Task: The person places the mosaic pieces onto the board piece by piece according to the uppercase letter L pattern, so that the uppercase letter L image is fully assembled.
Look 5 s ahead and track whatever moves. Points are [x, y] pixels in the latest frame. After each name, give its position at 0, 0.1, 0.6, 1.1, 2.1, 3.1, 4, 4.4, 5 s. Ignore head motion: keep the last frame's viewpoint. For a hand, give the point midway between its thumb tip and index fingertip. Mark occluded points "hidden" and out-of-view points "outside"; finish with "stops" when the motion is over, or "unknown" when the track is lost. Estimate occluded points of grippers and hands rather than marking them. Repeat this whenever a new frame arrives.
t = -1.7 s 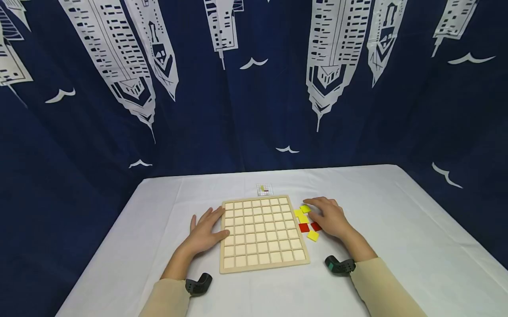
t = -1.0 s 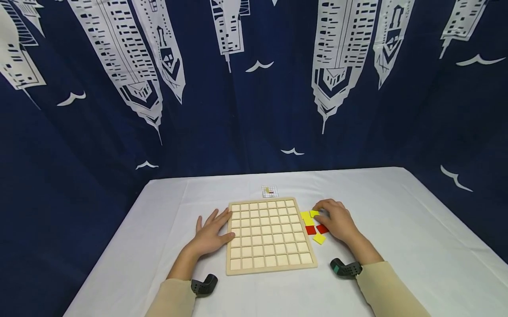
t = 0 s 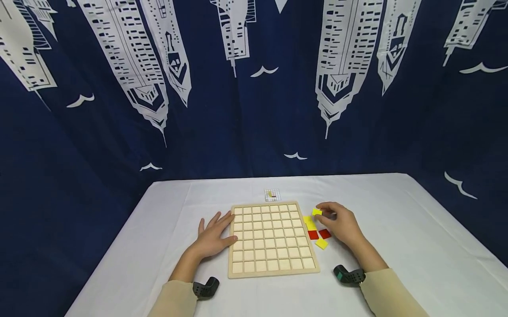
yellow square tile: [317, 211] [315, 211] [296, 205] [273, 206] [258, 215] stops
right hand: [322, 213] [319, 213] [301, 207] [277, 207] [262, 215] [266, 213] [295, 207] [307, 206] [312, 214]

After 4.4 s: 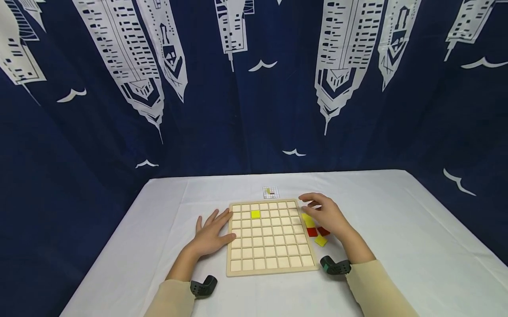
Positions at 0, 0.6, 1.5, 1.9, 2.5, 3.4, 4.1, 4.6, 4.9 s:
yellow square tile: [306, 217] [306, 217] [312, 215] [313, 214] [310, 212] [289, 213] [271, 220] [264, 224] [263, 224]
right hand: [306, 203] [310, 211] [316, 213] [316, 214] [314, 211] [293, 215] [275, 221] [269, 225] [268, 224]

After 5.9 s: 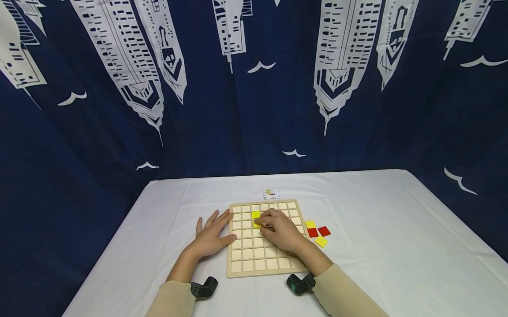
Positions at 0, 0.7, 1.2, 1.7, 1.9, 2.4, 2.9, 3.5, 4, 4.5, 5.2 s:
yellow square tile: [310, 225] [310, 225] [310, 225] [310, 225] [310, 225] [310, 225] [310, 225] [310, 220] [310, 220] [310, 217] [297, 210]
right hand: [263, 226] [264, 229] [275, 221] [294, 211] [301, 209] [312, 213] [313, 220] [315, 219] [315, 220] [315, 217] [302, 211]

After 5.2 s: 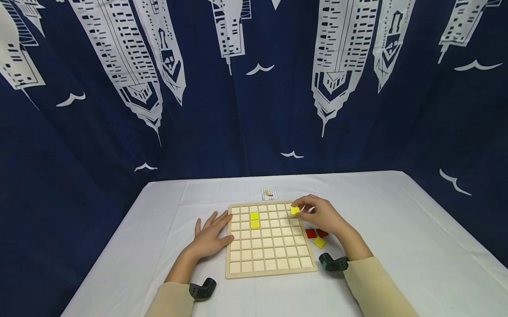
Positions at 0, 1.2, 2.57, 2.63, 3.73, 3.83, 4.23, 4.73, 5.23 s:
yellow square tile: [295, 210] [270, 227] [259, 233] stops
right hand: [300, 212] [275, 229] [265, 235] [265, 235] [263, 238] [263, 238] [265, 236] [284, 226] [314, 230]

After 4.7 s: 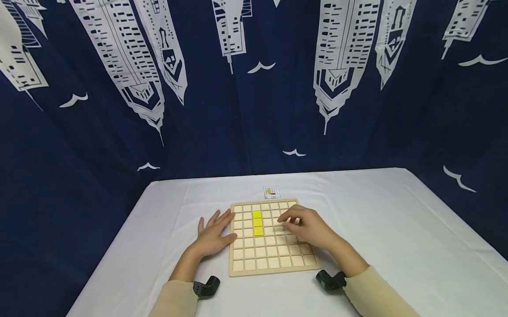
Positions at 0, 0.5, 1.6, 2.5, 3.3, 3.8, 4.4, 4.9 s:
yellow square tile: [323, 240] [323, 240] [322, 239] [320, 243] [313, 240] [297, 240] [271, 240] [262, 241]
right hand: [286, 224] [317, 228] [328, 240] [329, 244] [322, 243] [305, 241] [279, 242] [269, 242]

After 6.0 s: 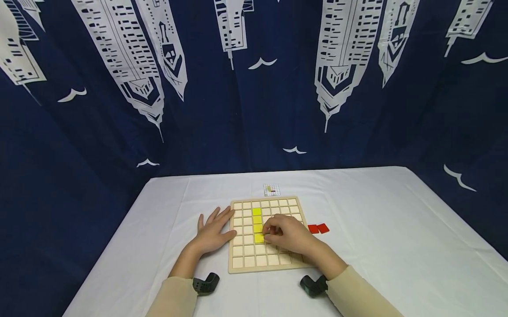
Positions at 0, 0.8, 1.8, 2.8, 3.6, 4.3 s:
red square tile: [314, 229] hidden [313, 228] [311, 224] [292, 225] [278, 235]
right hand: [270, 237] [301, 220] [318, 229] [316, 225] [298, 228] [282, 238]

